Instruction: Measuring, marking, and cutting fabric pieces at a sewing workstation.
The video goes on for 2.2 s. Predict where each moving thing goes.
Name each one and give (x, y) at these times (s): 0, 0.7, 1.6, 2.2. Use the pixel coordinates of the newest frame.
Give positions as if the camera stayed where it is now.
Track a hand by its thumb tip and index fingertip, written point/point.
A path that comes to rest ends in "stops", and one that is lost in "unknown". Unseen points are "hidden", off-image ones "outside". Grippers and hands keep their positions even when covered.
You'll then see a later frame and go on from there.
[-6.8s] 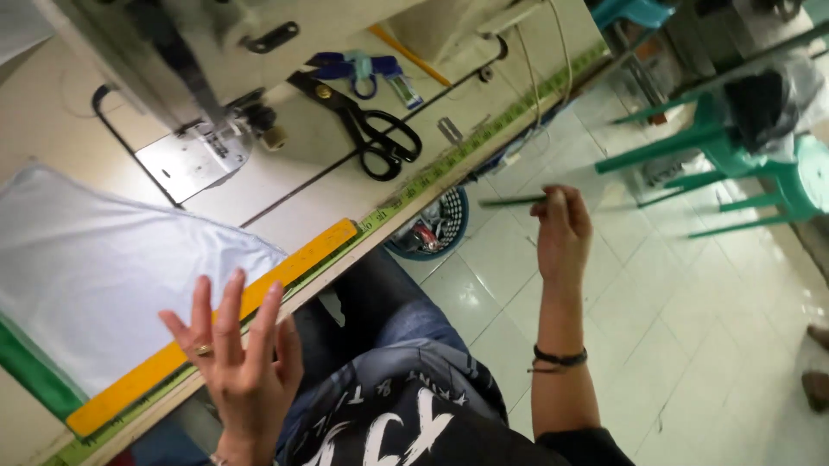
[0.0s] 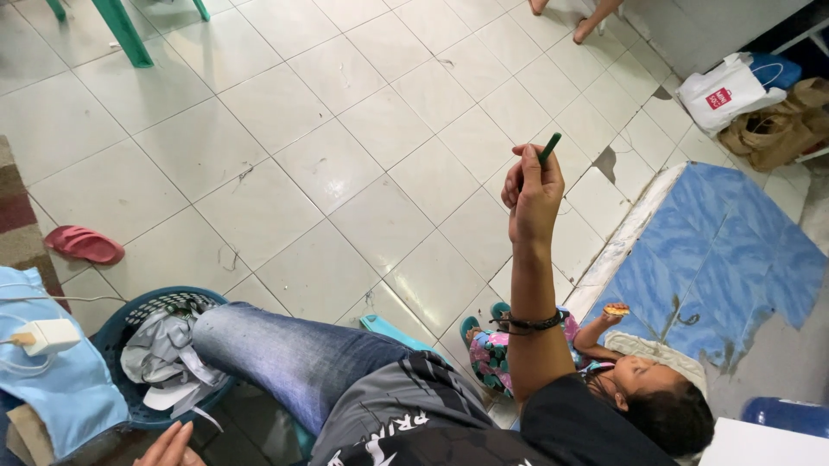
green marking pen: (547, 150) (548, 151) outside outside
left hand: (180, 438)/(180, 418) (191, 433)/(192, 415) outside outside
right hand: (530, 149)/(517, 156) (531, 148)/(518, 155) outside outside

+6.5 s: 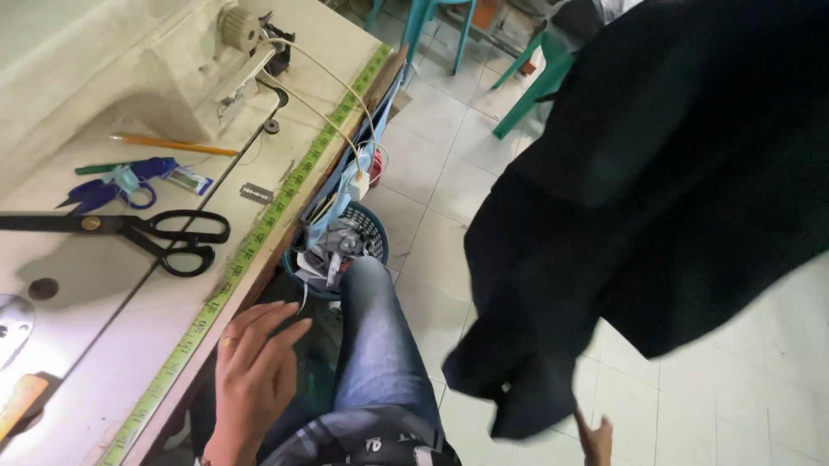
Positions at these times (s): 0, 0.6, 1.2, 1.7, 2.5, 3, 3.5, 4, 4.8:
dark navy garment: (635, 194) (578, 125) (472, 172) outside outside outside outside outside outside
left hand: (280, 333)/(306, 323) (223, 382)/(244, 361) (214, 405)/(231, 380) outside outside outside outside outside outside

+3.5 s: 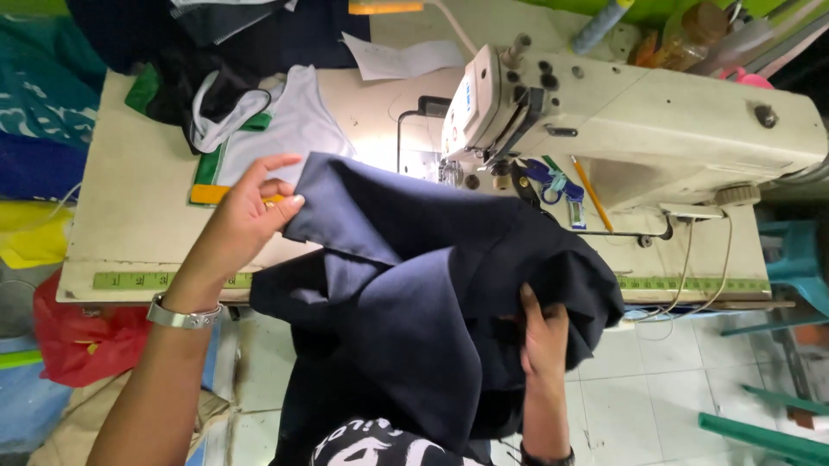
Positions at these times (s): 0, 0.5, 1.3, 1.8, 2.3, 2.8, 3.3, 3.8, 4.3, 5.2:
dark navy garment: (434, 298) (468, 320) (436, 342) (470, 317) (439, 319) (445, 330) (448, 331) (445, 320) (439, 307) (424, 322)
left hand: (294, 201)/(292, 157) (396, 407)/(382, 356) (292, 362)/(226, 309) (326, 300)/(314, 251) (320, 294)/(307, 233) (333, 328)/(317, 259) (332, 295)/(336, 293) (267, 251)/(259, 233) (322, 215)/(321, 212) (327, 261)/(338, 261)
right hand: (521, 281)/(527, 300) (484, 355)/(482, 319) (495, 292)/(527, 255) (514, 357)/(529, 322) (460, 329)/(458, 312) (389, 294)/(387, 293) (416, 299)/(409, 295) (538, 339)/(547, 325) (503, 302)/(503, 286) (377, 408)/(373, 407)

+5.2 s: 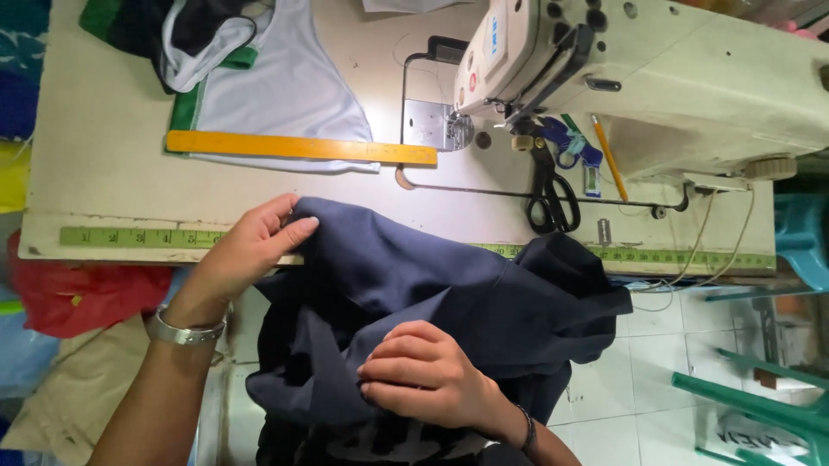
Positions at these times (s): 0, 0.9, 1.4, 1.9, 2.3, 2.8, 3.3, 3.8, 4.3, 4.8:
dark navy garment: (427, 304) (421, 293) (417, 298) (422, 300) (422, 300) (423, 315) (412, 319) (403, 317) (387, 312) (396, 302)
left hand: (316, 222)/(329, 222) (271, 217)/(278, 206) (274, 226)/(269, 222) (270, 227)/(268, 216) (284, 222)/(279, 218) (284, 273)/(276, 264) (283, 274)/(272, 266) (271, 275)/(258, 263) (268, 265)/(262, 236) (269, 258)/(276, 238)
right hand: (369, 389)/(366, 387) (330, 251)/(331, 245) (491, 251)/(493, 235) (570, 263)/(578, 268) (551, 262)/(550, 251) (445, 277)/(463, 244) (440, 270)/(452, 240) (270, 241)/(262, 241) (258, 221)/(260, 214) (477, 251)/(482, 229)

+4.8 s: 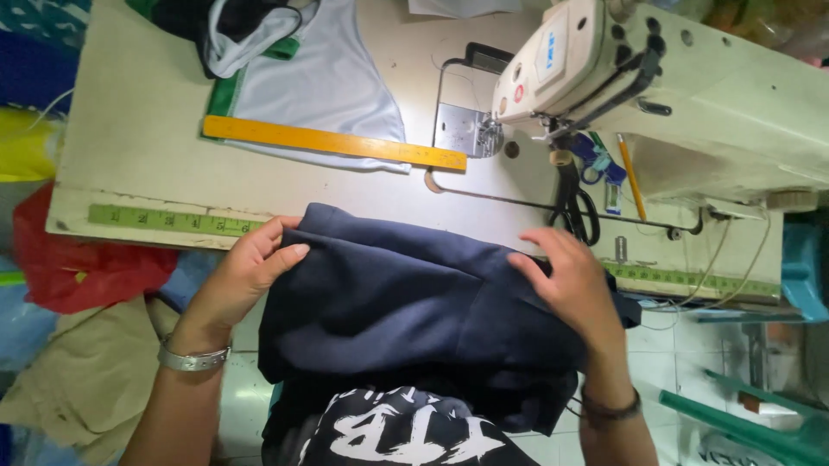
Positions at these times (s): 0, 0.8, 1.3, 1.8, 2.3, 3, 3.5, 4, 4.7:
dark navy garment: (427, 304) (414, 365) (426, 358) (411, 372) (394, 371) (399, 364) (391, 354) (392, 354) (394, 341)
left hand: (305, 251)/(311, 231) (209, 342)/(206, 303) (252, 375)/(249, 340) (297, 376)/(306, 351) (259, 391)/(271, 368) (255, 393)/(266, 371) (283, 306)/(282, 310) (278, 268)/(273, 264) (306, 267)/(302, 258)
right hand: (510, 260)/(516, 238) (640, 375)/(638, 372) (636, 362)/(640, 357) (394, 355)/(410, 321) (348, 311)/(373, 310) (284, 265)/(285, 241) (521, 338)/(524, 330) (560, 316)/(561, 314) (521, 300)/(529, 303)

